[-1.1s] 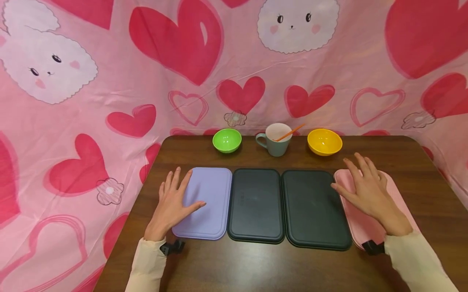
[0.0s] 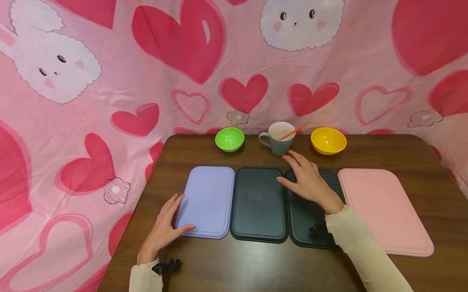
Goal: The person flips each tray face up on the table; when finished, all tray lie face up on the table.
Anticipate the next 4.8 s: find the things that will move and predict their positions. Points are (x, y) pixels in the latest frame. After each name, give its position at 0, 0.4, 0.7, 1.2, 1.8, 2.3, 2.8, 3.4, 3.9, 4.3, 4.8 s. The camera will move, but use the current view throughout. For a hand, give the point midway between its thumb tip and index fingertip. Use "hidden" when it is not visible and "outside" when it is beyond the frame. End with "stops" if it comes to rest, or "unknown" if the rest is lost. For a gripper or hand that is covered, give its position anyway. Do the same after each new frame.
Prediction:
left hand: (188, 213) (187, 217) (186, 220) (186, 224) (186, 226) (188, 227) (188, 227) (189, 228) (189, 227) (188, 226) (186, 225)
right hand: (282, 168) (267, 170) unknown

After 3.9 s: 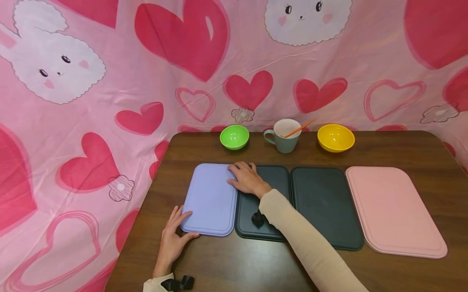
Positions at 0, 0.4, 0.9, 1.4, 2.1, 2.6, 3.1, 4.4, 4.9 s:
left hand: (194, 226) (193, 225) (191, 223) (192, 222) (194, 221) (195, 222) (199, 222) (209, 224) (213, 225)
right hand: (227, 175) (227, 175) (227, 175) (228, 174) (223, 176) (220, 177) (215, 179) stops

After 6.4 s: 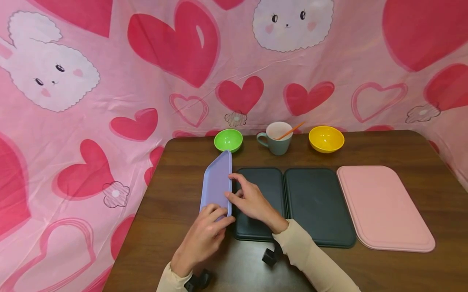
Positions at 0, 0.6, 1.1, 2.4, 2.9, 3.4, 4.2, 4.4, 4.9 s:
lavender plastic tray: (218, 188) (218, 194) (218, 195) (218, 197) (212, 197) (204, 196) (191, 199) (190, 199) (187, 200)
left hand: (228, 226) (234, 231) (233, 235) (196, 206) (189, 205) (180, 203) (166, 205) (165, 204) (161, 204)
right hand: (226, 187) (234, 191) (237, 192) (239, 193) (234, 195) (225, 195) (212, 200) (211, 201) (208, 203)

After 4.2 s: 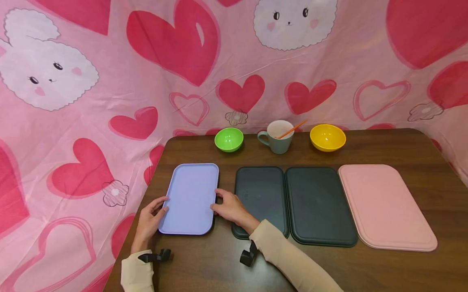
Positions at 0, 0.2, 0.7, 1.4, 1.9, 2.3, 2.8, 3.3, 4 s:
left hand: (165, 204) (164, 204) (161, 204) (161, 206) (160, 203) (182, 202) (217, 212) (234, 219) (242, 225)
right hand: (211, 200) (210, 200) (207, 202) (206, 203) (210, 199) (219, 194) (238, 186) (258, 176) (277, 170)

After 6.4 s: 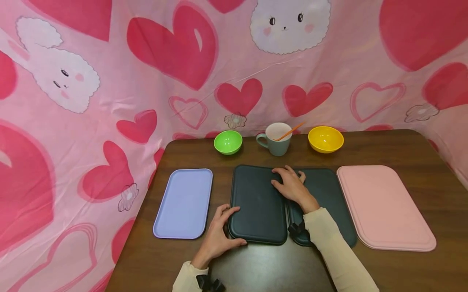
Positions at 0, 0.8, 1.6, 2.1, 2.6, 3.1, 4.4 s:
dark green plastic tray: (258, 204) (258, 203) (256, 203) (258, 201) (263, 200) (266, 199) (272, 197)
left hand: (244, 227) (247, 226) (250, 227) (257, 228) (264, 229) (273, 231) (296, 239)
right hand: (273, 177) (268, 178) (259, 179) (261, 178) (265, 181) (271, 182) (288, 187)

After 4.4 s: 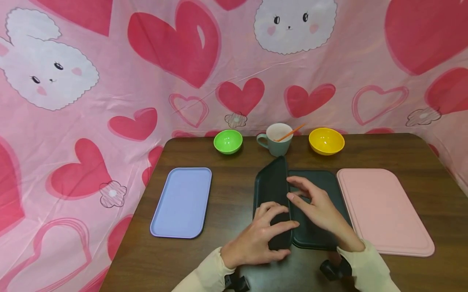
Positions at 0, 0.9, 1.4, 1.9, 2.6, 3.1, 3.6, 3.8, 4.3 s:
dark green plastic tray: (273, 199) (273, 202) (273, 205) (273, 204) (267, 203) (257, 204) (245, 204) (242, 204) (240, 204)
left hand: (296, 242) (295, 245) (260, 222) (253, 217) (241, 213) (229, 212) (218, 212) (216, 212) (214, 212)
right hand: (288, 189) (293, 190) (295, 189) (297, 187) (292, 190) (281, 196) (268, 198) (264, 198) (260, 197)

